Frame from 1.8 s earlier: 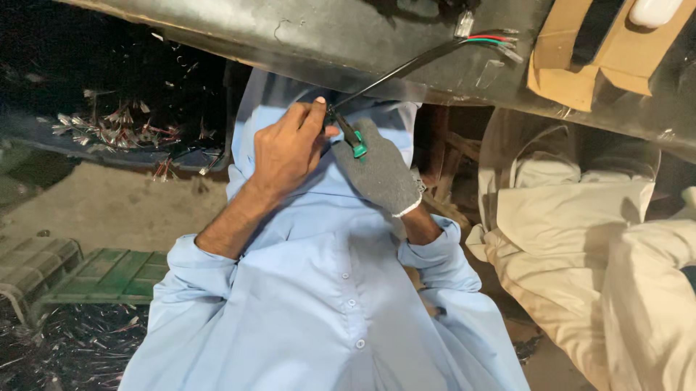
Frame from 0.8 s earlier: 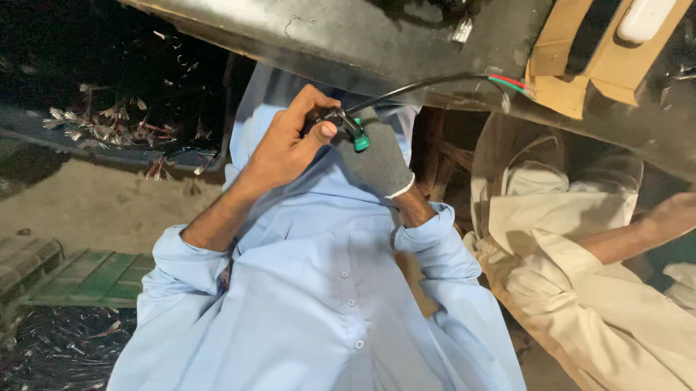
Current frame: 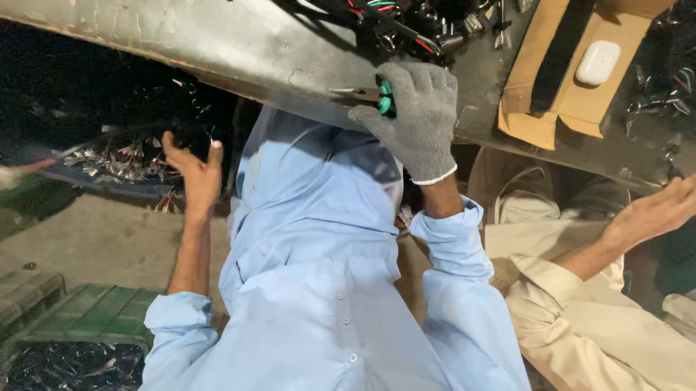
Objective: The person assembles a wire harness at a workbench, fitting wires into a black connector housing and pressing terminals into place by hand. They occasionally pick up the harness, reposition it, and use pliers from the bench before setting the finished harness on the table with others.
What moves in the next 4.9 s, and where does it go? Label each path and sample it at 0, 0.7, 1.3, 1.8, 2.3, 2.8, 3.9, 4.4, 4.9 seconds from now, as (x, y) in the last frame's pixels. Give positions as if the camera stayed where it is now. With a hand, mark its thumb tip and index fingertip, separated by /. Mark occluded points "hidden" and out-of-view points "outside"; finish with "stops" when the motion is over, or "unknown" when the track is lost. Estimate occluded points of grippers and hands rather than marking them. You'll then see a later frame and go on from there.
green and yellow pliers: (383, 98) (389, 85) (389, 85) (389, 85) (389, 85) (389, 85) (381, 155) (360, 165) (355, 175)
black wire harness: hidden (441, 6) (358, 156) (369, 140) (401, 168) (424, 166) (400, 104) (405, 119) (390, 112)
left hand: (224, 125)/(165, 101) (369, 3)/(378, 2) (313, 121)/(286, 110) (244, 112)/(244, 62) (340, 173)/(337, 159) (351, 175)/(358, 161) (335, 162)/(326, 127) (338, 169)/(334, 155) (337, 162)/(324, 137)
right hand: (352, 115)/(384, 80) (445, 108)/(471, 85) (367, 161)/(362, 149) (363, 161)/(357, 154) (357, 166)/(354, 151) (356, 177)/(367, 165) (376, 148)/(384, 131) (353, 167)/(351, 156) (341, 183)/(353, 171)

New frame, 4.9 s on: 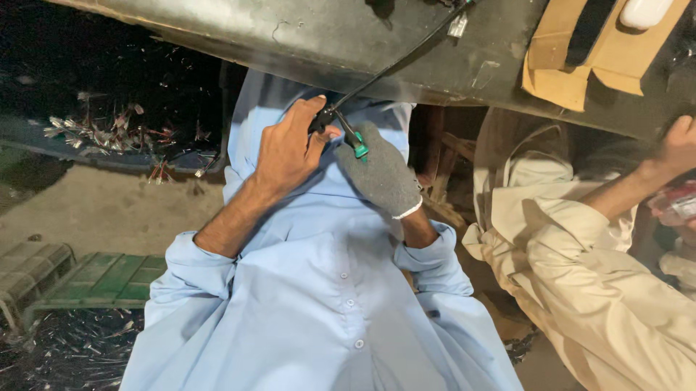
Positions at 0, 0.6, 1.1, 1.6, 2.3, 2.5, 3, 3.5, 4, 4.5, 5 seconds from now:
green and yellow pliers: (356, 141) (355, 136) (361, 130) (361, 131) (397, 40) (400, 35) stops
black wire harness: (394, 67) (400, 70) (412, 81) (414, 70) hidden hidden hidden hidden hidden hidden hidden
black wire harness: hidden hidden hidden hidden hidden hidden (372, 116) (348, 119) (417, 66) (446, 118) (453, 93)
left hand: (335, 127)/(320, 99) (336, 128)/(326, 94) (340, 127)/(336, 104) (353, 125)/(340, 93) (195, 62)/(120, 34) unknown
right hand: (340, 150)/(354, 135) (340, 145)/(354, 130) (345, 131)/(353, 119) (344, 136)/(349, 122) (364, 56)/(403, 11) (377, 46)/(418, 0) (391, 125)/(395, 101) (357, 141)/(357, 115) (380, 105)/(372, 100) (362, 130)/(359, 115) (357, 135)/(362, 121)

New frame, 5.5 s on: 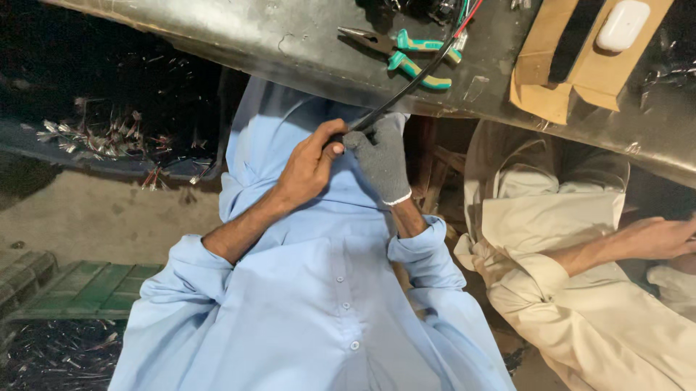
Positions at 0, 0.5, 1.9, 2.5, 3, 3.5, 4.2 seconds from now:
green and yellow pliers: (398, 51) (391, 115) (355, 143) (345, 143) (341, 135) (357, 140) (393, 53)
black wire harness: (407, 90) (395, 70) (395, 80) (398, 90) (395, 82) (410, 89) hidden
left hand: (342, 143)/(345, 125) (329, 131)/(316, 94) (335, 140)/(319, 115) (329, 127)/(324, 102) (333, 129)/(319, 93) (344, 142)/(329, 111) outside
right hand: (345, 139)/(350, 135) (374, 100)/(401, 81) (339, 152)/(349, 136) (329, 145)/(339, 134) (324, 138)/(340, 133) (337, 148)/(346, 128) (364, 59)/(398, 22)

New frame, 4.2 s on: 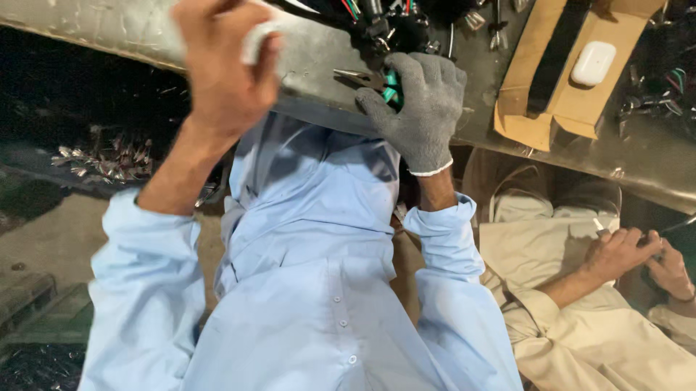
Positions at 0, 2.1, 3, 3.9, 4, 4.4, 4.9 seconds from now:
black wire harness: hidden hidden (345, 160) (400, 112) (404, 118) (402, 111) (381, 88)
right hand: (361, 92)/(391, 60) (414, 82)/(420, 66) (354, 177)/(351, 150) (335, 169)/(346, 154) (334, 173)/(346, 160) (343, 167)/(356, 147) (365, 141)/(379, 125)

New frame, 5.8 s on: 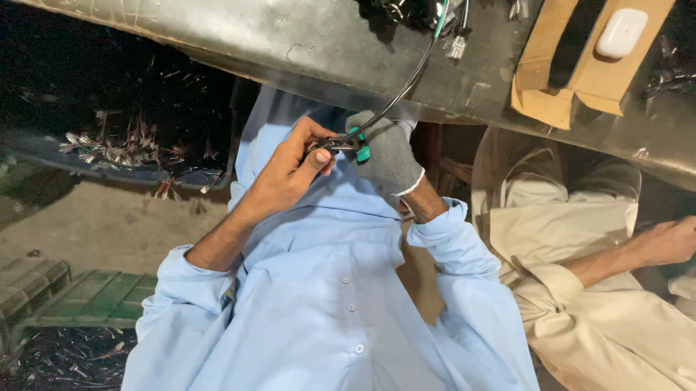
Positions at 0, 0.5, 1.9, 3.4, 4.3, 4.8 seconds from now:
green and yellow pliers: (358, 144) (354, 156) (352, 145) (404, 62) stops
black wire harness: (402, 93) (381, 81) (397, 87) hidden hidden hidden
black wire harness: hidden hidden hidden outside (333, 127) (405, 99)
left hand: (332, 150)/(330, 141) (333, 147)/(313, 119) (332, 138)/(324, 119) (396, 48)/(426, 44) (327, 113)/(301, 103) (336, 150)/(338, 133)
right hand: (353, 150)/(349, 129) (339, 165)/(349, 148) (333, 146)/(345, 132) (413, 90)/(438, 56) (344, 147)/(343, 127) (353, 135)/(347, 129)

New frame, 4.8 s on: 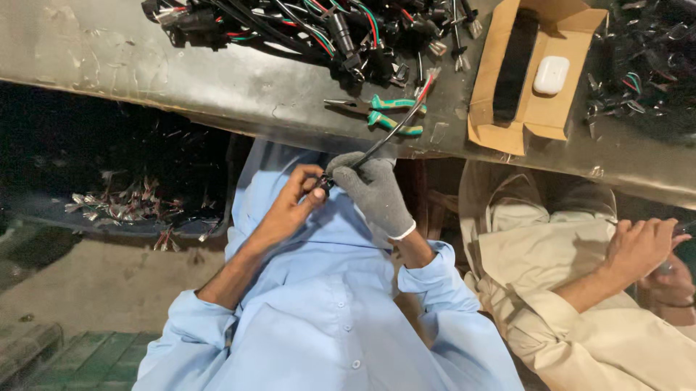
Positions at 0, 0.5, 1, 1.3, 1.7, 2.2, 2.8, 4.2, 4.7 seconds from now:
green and yellow pliers: (375, 111) (375, 111) (375, 111) (375, 111) (375, 187) (347, 185) (342, 190) (374, 123) (369, 116)
black wire harness: (383, 141) (382, 145) (385, 148) (382, 133) (377, 126) (384, 144) (373, 137) (113, 174) hidden
left hand: (325, 191)/(326, 175) (328, 187)/(330, 170) (329, 191)/(332, 174) (323, 178)/(323, 158) (327, 184)/(313, 152) (324, 192)/(323, 179) (324, 185)/(314, 158) (222, 157)/(163, 140) unknown
right hand: (338, 176)/(333, 171) (324, 193)/(333, 181) (333, 189)/(336, 182) (344, 175)/(353, 159) (351, 182)/(360, 180) (342, 191)/(340, 178) (328, 200)/(339, 188) (351, 141)/(369, 107) (345, 125)/(366, 95)

